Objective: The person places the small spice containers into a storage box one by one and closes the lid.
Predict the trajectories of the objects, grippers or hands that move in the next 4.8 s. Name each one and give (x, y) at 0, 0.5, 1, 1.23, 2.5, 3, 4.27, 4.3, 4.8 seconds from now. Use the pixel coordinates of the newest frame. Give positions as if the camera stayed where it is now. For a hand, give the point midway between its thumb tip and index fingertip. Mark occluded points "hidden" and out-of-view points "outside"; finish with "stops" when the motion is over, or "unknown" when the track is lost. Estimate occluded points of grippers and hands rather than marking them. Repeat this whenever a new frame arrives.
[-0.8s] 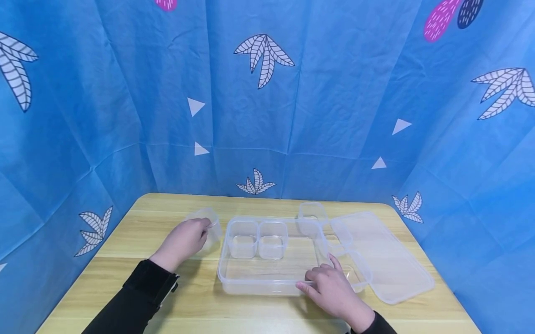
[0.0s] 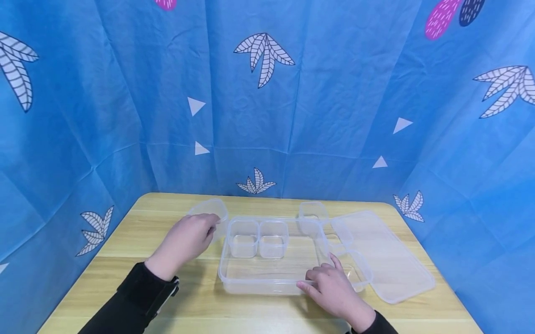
small clear plastic container: (209, 219) (220, 222) (234, 236) (238, 242) (242, 254) (242, 255) (240, 262) stops
left hand: (208, 230) (217, 238) (231, 249) (236, 255) (241, 270) (238, 275) (235, 284) stops

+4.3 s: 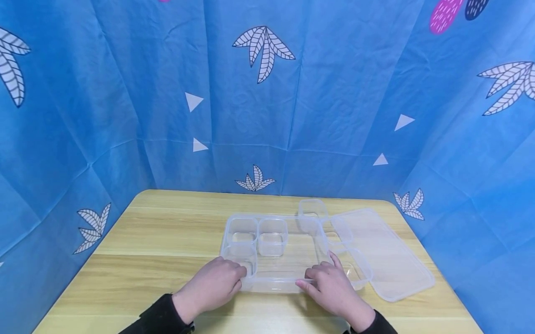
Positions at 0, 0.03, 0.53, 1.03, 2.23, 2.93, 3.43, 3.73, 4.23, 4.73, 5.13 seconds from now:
right hand: (298, 287) (298, 287) (297, 286) (298, 287) (297, 287) (297, 286) (303, 273) (312, 257) (315, 224) (311, 210) (308, 216)

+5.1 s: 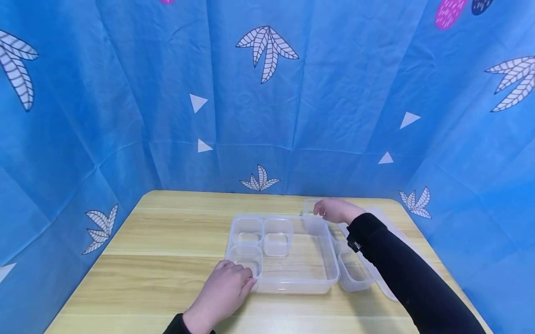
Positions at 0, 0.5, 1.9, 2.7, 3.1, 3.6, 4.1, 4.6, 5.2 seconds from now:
small clear plastic container: (315, 215) (315, 215) (319, 214) (326, 198) (324, 194) (320, 202) (316, 214) (313, 227) (312, 236)
right hand: (313, 216) (313, 218) (312, 216) (317, 200) (315, 198) (312, 209) (308, 223) (306, 238) (309, 248)

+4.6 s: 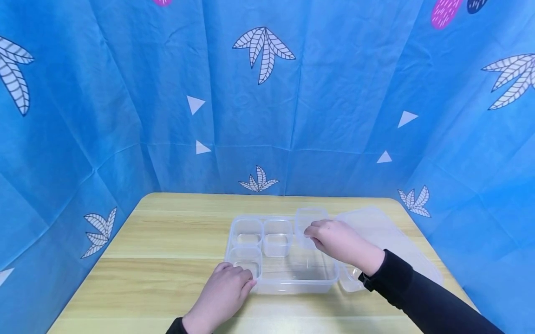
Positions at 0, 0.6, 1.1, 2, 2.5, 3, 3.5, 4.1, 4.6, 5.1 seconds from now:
small clear plastic container: (312, 227) (311, 237) (310, 246) (309, 245) (307, 241) stops
right hand: (305, 239) (308, 249) (307, 255) (307, 251) (306, 246) (307, 244) (302, 247) (307, 245) (322, 245) (336, 253)

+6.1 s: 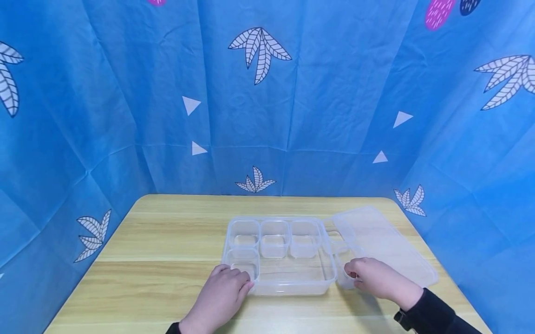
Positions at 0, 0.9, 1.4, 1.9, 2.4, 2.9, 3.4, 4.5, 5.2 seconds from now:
small clear plastic container: (351, 269) (353, 270) (361, 250) (350, 244) (339, 240) (322, 243) (306, 246) (279, 262) (277, 264)
right hand: (352, 282) (352, 279) (358, 261) (350, 254) (336, 251) (320, 253) (302, 254) (270, 271) (266, 275)

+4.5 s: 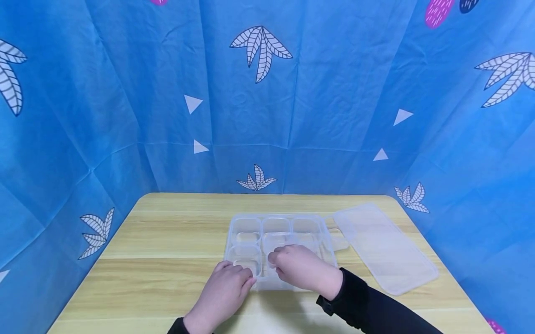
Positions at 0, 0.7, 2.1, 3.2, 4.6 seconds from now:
right hand: (272, 268) (268, 271) (264, 271) (271, 265) (316, 238)

